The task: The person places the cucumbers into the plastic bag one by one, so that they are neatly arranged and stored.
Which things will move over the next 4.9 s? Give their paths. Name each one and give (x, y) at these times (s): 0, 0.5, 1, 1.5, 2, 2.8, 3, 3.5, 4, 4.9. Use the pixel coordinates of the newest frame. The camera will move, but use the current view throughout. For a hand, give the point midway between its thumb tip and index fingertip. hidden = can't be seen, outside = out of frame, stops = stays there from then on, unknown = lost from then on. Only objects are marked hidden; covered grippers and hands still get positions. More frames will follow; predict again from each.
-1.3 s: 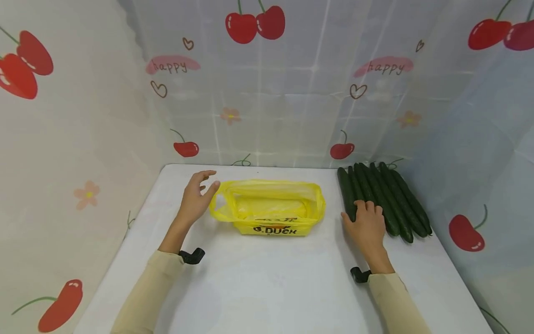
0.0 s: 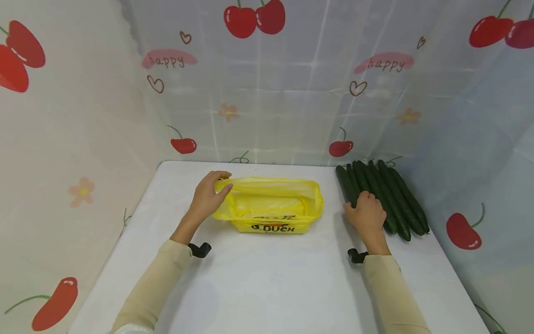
dark green cucumber: (349, 195) (352, 193) (355, 188) (357, 186) (334, 195) (296, 194) (290, 192) (280, 192) (269, 190) (267, 193)
right hand: (358, 202) (364, 196) (369, 198) (374, 199) (355, 206) (317, 198) (311, 195) (299, 194) (286, 192) (288, 195)

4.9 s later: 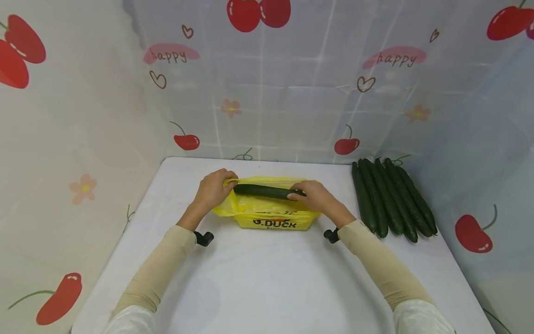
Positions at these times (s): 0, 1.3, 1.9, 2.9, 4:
right hand: (292, 194) (307, 205) (312, 201) (317, 200) (368, 202)

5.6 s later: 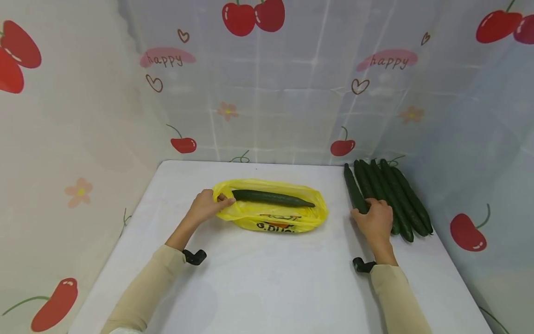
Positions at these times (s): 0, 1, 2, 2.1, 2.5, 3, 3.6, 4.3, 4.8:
dark green cucumber: (355, 193) (355, 190) (324, 197) (320, 199) (305, 201) (285, 202) (268, 201) (263, 201) (263, 206)
right hand: (364, 205) (369, 200) (348, 205) (344, 205) (332, 206) (310, 203) (287, 201) (282, 202) (286, 210)

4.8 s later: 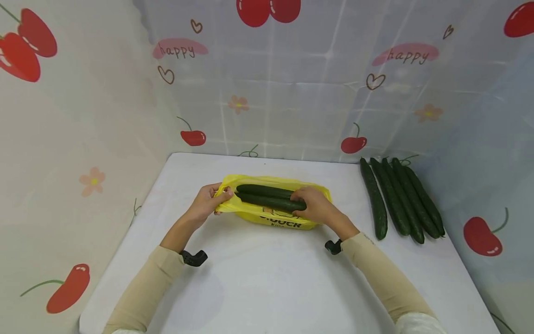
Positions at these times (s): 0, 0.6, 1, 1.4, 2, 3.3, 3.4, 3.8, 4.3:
right hand: (294, 207) (296, 204) (297, 207) (299, 203) (344, 194) (381, 208) (381, 208) (381, 207) (392, 203)

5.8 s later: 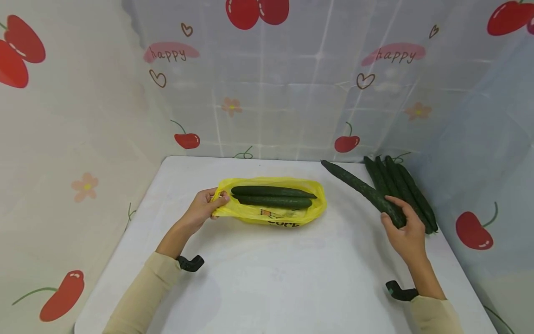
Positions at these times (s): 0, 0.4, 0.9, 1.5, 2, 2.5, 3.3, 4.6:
dark green cucumber: (366, 191) (346, 195) (317, 200) (287, 203) (276, 204) (275, 204) (281, 209) (285, 212)
right hand: (387, 206) (372, 210) (344, 209) (311, 204) (295, 203) (296, 200) (311, 213) (320, 207)

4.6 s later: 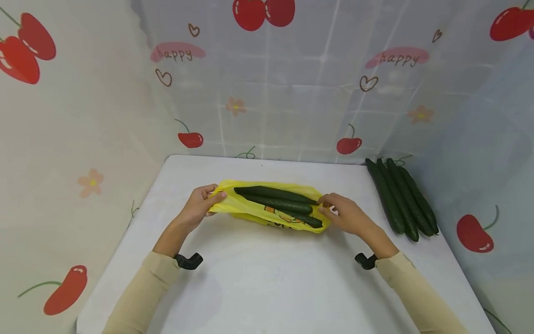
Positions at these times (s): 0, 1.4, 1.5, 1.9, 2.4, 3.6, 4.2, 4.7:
left hand: (229, 194) (231, 194) (234, 201) (240, 203) (238, 209) (239, 199) (238, 204) (237, 207)
right hand: (322, 207) (395, 207) (394, 207) (391, 207) (391, 208) (395, 207) (403, 205) (397, 207)

